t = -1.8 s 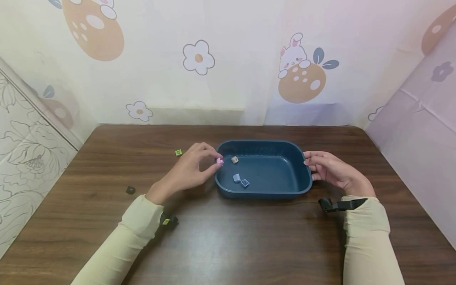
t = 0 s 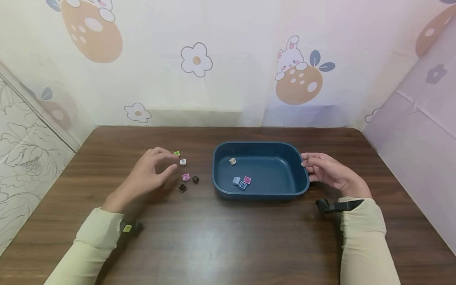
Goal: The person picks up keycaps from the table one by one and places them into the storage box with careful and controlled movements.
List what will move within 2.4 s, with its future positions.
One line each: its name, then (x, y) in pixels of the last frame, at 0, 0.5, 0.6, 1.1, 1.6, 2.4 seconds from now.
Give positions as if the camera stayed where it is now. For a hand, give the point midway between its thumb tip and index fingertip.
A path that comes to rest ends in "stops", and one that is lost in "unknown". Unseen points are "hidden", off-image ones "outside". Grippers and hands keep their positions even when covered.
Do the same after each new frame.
left hand: (183, 164) (176, 165) (175, 165) (174, 166) (174, 168) (175, 171)

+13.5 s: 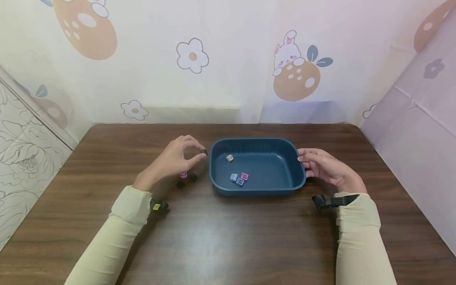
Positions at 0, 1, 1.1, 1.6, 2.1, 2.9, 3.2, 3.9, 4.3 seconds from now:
black keycap: (204, 152) (209, 149) (211, 148) (215, 150) (220, 150) (226, 150) (230, 152) (231, 170) (231, 170)
left hand: (211, 155) (216, 152) (218, 153) (222, 154) (227, 154) (233, 154) stops

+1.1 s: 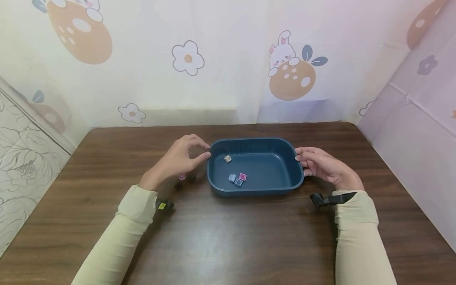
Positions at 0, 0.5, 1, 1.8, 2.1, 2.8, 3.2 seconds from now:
black keycap: (209, 150) (213, 151) (218, 151) (224, 151) (227, 153) (229, 171) (229, 171)
left hand: (216, 154) (220, 155) (225, 155) (231, 155) stops

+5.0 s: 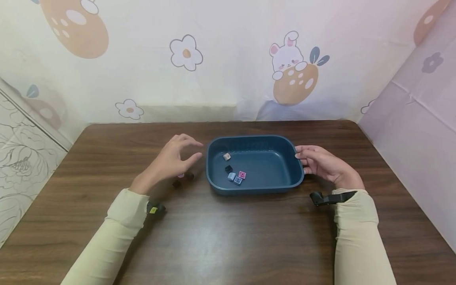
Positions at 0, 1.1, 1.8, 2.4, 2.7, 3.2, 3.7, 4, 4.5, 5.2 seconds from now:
left hand: (208, 152) (189, 160) (188, 163) (188, 164) (188, 165) (188, 165) (188, 164) (187, 165) (187, 171) (186, 175)

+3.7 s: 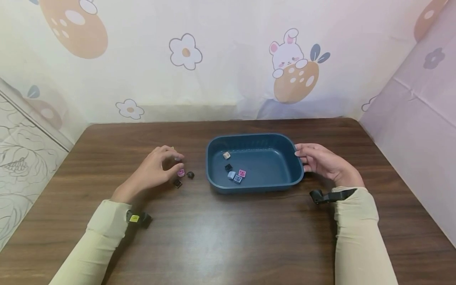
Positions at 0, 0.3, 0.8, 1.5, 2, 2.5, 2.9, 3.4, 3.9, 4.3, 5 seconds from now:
pink keycap: (181, 173) (181, 173) (181, 174) (179, 170) (179, 171) (179, 170) (178, 169) (178, 168) (177, 168) (177, 167) (177, 164)
left hand: (189, 163) (188, 164) (188, 170) (187, 174) (187, 175) (187, 173) (186, 172) (186, 170) (185, 170) stops

